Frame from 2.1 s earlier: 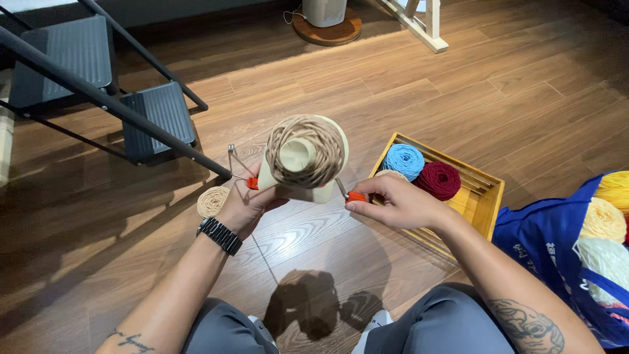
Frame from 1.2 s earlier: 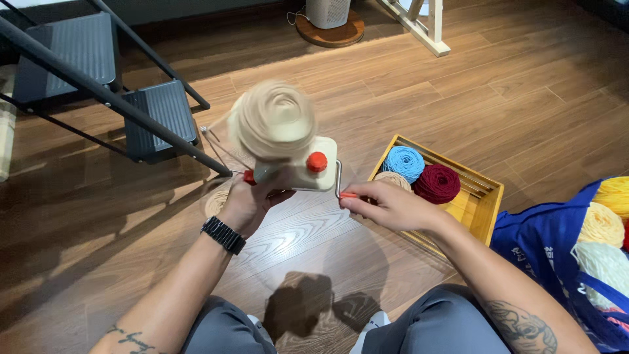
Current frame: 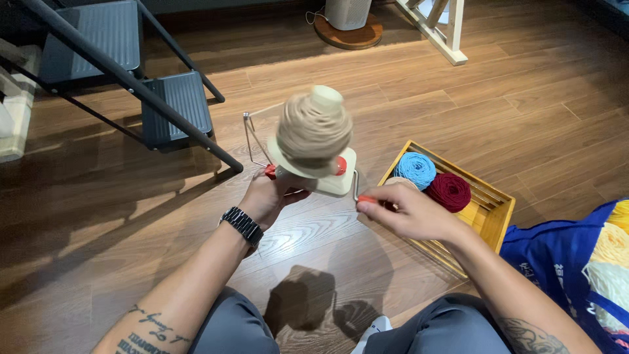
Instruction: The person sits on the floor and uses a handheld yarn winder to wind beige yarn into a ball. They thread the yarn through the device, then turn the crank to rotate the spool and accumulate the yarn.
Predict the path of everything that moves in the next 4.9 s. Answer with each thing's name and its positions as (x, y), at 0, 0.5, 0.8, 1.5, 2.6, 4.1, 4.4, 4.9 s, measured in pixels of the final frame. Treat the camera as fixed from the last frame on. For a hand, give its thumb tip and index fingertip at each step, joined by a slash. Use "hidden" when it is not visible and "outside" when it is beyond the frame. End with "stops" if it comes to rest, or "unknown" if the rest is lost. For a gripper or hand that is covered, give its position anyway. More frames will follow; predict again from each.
left hand: (310, 177)/(307, 166) (308, 167)/(298, 159) (311, 172)/(300, 159) (323, 182)/(319, 165) (323, 176)/(314, 160) (311, 174)/(303, 160) stops
right hand: (363, 207)/(366, 218) (350, 216)/(352, 218) (350, 216)/(350, 216) (371, 184)/(369, 181) (389, 162)/(387, 154) (380, 173)/(377, 165) (379, 175)/(376, 168) (377, 177)/(374, 169)

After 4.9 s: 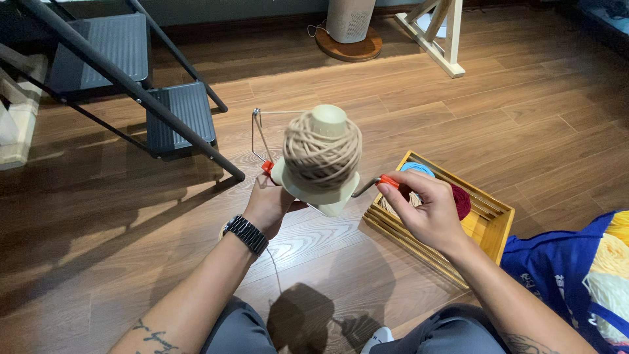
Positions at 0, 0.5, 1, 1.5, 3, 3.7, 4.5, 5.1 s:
cream hand-crank yarn winder with beige yarn: (318, 169) (314, 168) (332, 173) (323, 169) (338, 175) (330, 165) stops
left hand: (318, 181)/(308, 167) (310, 179)/(298, 165) (322, 189)/(312, 170) (316, 185)/(310, 168) (330, 202)/(322, 176) (338, 194)/(326, 167) (335, 197)/(322, 164) (335, 199)/(321, 166)
right hand: (379, 185)/(377, 178) (345, 235)/(342, 229) (373, 190)/(372, 187) (383, 184)/(382, 175) (356, 223)/(368, 229) (357, 211)/(366, 216) (365, 207)/(370, 207) (366, 201)/(368, 201)

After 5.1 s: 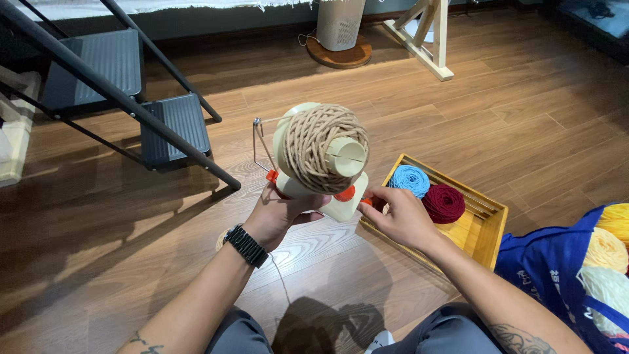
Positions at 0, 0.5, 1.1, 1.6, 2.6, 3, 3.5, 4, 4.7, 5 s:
cream hand-crank yarn winder with beige yarn: (322, 171) (331, 173) (324, 169) (319, 166) (308, 162) (314, 168) (318, 171) (336, 184) (341, 184) (344, 183)
left hand: (327, 204)/(313, 172) (331, 203)/(315, 168) (326, 201)/(313, 167) (326, 198)/(311, 171) (318, 196)/(305, 172) (318, 195)/(303, 171) (316, 193)/(306, 176) (328, 203)/(317, 177) (318, 191)/(317, 174) (323, 201)/(322, 173)
right hand: (359, 205)/(361, 204) (377, 187)/(376, 181) (383, 177)/(384, 167) (387, 170)/(390, 161) (355, 201)/(355, 198) (380, 179)/(373, 175) (383, 171)/(376, 172) (359, 200)/(357, 186) (359, 194)/(354, 188) (360, 191)/(355, 190)

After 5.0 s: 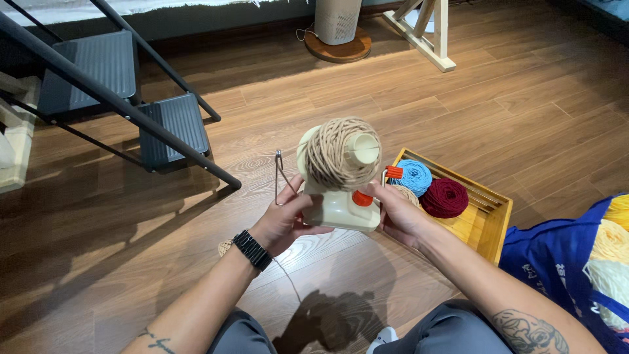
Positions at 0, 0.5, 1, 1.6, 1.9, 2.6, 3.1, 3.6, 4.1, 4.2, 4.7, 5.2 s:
cream hand-crank yarn winder with beige yarn: (340, 180) (338, 179) (336, 178) (312, 160) (301, 155) (309, 161) (322, 175) (304, 159) (321, 174) (310, 164) (322, 176) (304, 165)
left hand: (319, 199)/(317, 171) (333, 209)/(320, 171) (329, 205)/(315, 169) (308, 185)/(292, 162) (296, 179)/(286, 160) (299, 182)/(294, 170) (313, 199)/(308, 177) (298, 185)/(291, 166) (312, 197)/(306, 180) (303, 189)/(298, 172) (311, 202)/(304, 181) (301, 190)/(290, 172)
right hand: (356, 188)/(352, 187) (350, 186)/(351, 189) (380, 165)/(375, 161) (371, 177)/(364, 170) (350, 210)/(347, 200) (371, 189)/(368, 178) (374, 179)/(377, 170) (352, 221)/(351, 213) (374, 175)/(379, 163) (371, 184)/(371, 175) (372, 180)/(374, 174) (352, 229)/(351, 221)

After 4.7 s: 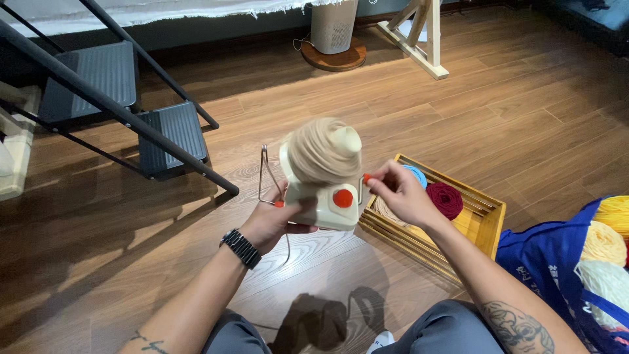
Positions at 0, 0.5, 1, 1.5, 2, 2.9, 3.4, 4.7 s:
cream hand-crank yarn winder with beige yarn: (320, 180) (303, 169) (320, 175) (314, 177) (320, 177) (305, 173) (323, 181) (301, 166)
left hand: (310, 204)/(303, 185) (300, 194)/(289, 176) (307, 201)/(304, 185) (308, 199)/(300, 181) (312, 198)/(306, 179) (302, 197)/(287, 171) (312, 205)/(304, 177) (298, 189)/(288, 169)
right hand: (369, 183)/(370, 178) (350, 230)/(349, 223) (370, 175)/(371, 165) (350, 223)/(354, 217) (372, 177)/(373, 166) (353, 232)/(350, 226) (364, 196)/(363, 187) (348, 227)/(347, 225)

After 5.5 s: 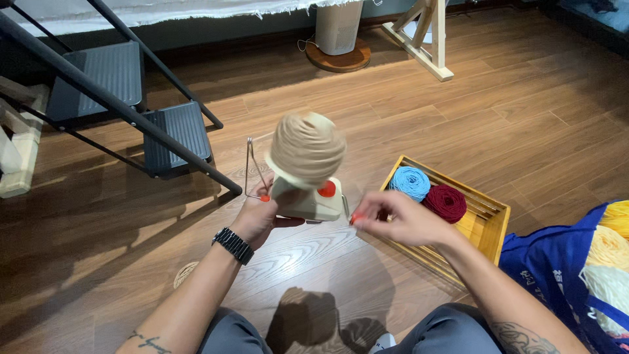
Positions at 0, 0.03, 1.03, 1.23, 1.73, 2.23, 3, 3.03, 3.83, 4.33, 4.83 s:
cream hand-crank yarn winder with beige yarn: (306, 173) (305, 171) (312, 172) (320, 177) (317, 181) (311, 171) (326, 178) (325, 177) (328, 186) (327, 185) (313, 174)
left hand: (301, 194)/(293, 177) (301, 194)/(292, 176) (303, 196)/(295, 180) (315, 199)/(307, 178) (307, 202)/(299, 184) (305, 193)/(294, 183) (315, 200)/(309, 186) (313, 199)/(308, 186) (314, 204)/(308, 190) (313, 204)/(305, 183) (306, 193)/(293, 179)
right hand: (357, 223)/(356, 218) (354, 233)/(353, 227) (355, 234)/(352, 233) (358, 217)/(362, 214) (370, 191)/(368, 185) (352, 232)/(353, 230) (363, 207)/(364, 203) (362, 206)/(363, 203) (370, 191)/(371, 187) (373, 192)/(371, 187) (358, 218)/(358, 215)

